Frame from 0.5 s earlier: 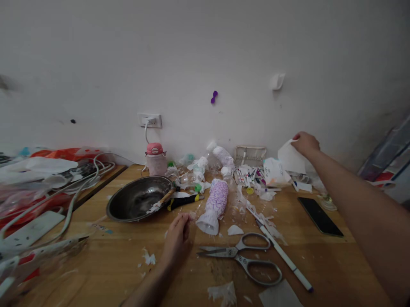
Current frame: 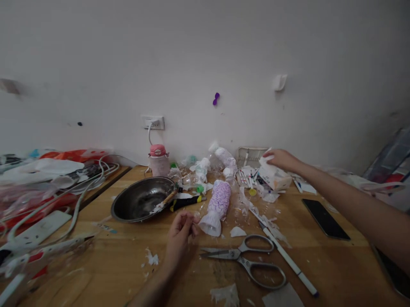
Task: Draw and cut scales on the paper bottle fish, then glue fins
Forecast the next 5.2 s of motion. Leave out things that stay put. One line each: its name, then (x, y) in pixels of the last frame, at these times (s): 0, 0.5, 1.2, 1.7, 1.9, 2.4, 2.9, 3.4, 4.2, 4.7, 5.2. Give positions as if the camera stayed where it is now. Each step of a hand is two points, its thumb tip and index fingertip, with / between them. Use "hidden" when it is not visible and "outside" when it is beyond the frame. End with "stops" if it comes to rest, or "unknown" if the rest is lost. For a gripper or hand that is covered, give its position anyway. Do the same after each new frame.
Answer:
white tissue sheet: (266, 163) (223, 210) (247, 211) (238, 205) (240, 208) (235, 233) (230, 237) (230, 241) (228, 243) (229, 243) (238, 206)
left hand: (196, 215)/(191, 217) (232, 228)/(234, 224) (245, 204)/(244, 210) (244, 205)/(239, 213) (243, 205)/(235, 213) (241, 204)/(242, 209) (228, 201)/(226, 209) (223, 204)/(224, 212) (223, 204)/(223, 215) (225, 204)/(226, 208) (238, 198)/(237, 201)
right hand: (269, 161)/(262, 159) (241, 214)/(233, 221) (252, 205)/(254, 205) (245, 210)/(247, 212) (247, 208)/(249, 212) (245, 203)/(246, 209) (244, 226)/(247, 222) (233, 221)/(231, 225) (223, 231)/(229, 240) (227, 224)/(231, 228) (238, 192)/(236, 200)

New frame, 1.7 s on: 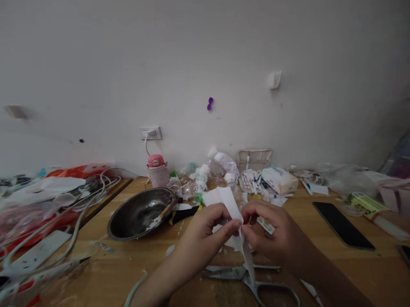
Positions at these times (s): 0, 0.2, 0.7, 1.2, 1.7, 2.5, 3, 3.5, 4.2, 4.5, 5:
white tissue sheet: (233, 220) (236, 223) (231, 256) (231, 255) (232, 259) (230, 261) (231, 261) (235, 221) (228, 215) stops
left hand: (239, 220)/(235, 230) (238, 220)/(231, 230) (236, 219)/(239, 224) (226, 213)/(224, 222) (221, 216)/(222, 226) (221, 216)/(222, 229) (223, 217)/(225, 220) (234, 211)/(234, 214) (229, 204)/(235, 209) (232, 207)/(240, 210) (228, 208)/(237, 211)
right hand: (242, 226)/(244, 229) (244, 223)/(245, 228) (241, 218)/(243, 225) (248, 240)/(251, 234) (235, 233)/(234, 238) (225, 245)/(233, 255) (229, 237)/(234, 242) (233, 205)/(233, 213) (231, 206)/(232, 208) (233, 207)/(232, 209) (230, 209)/(230, 211)

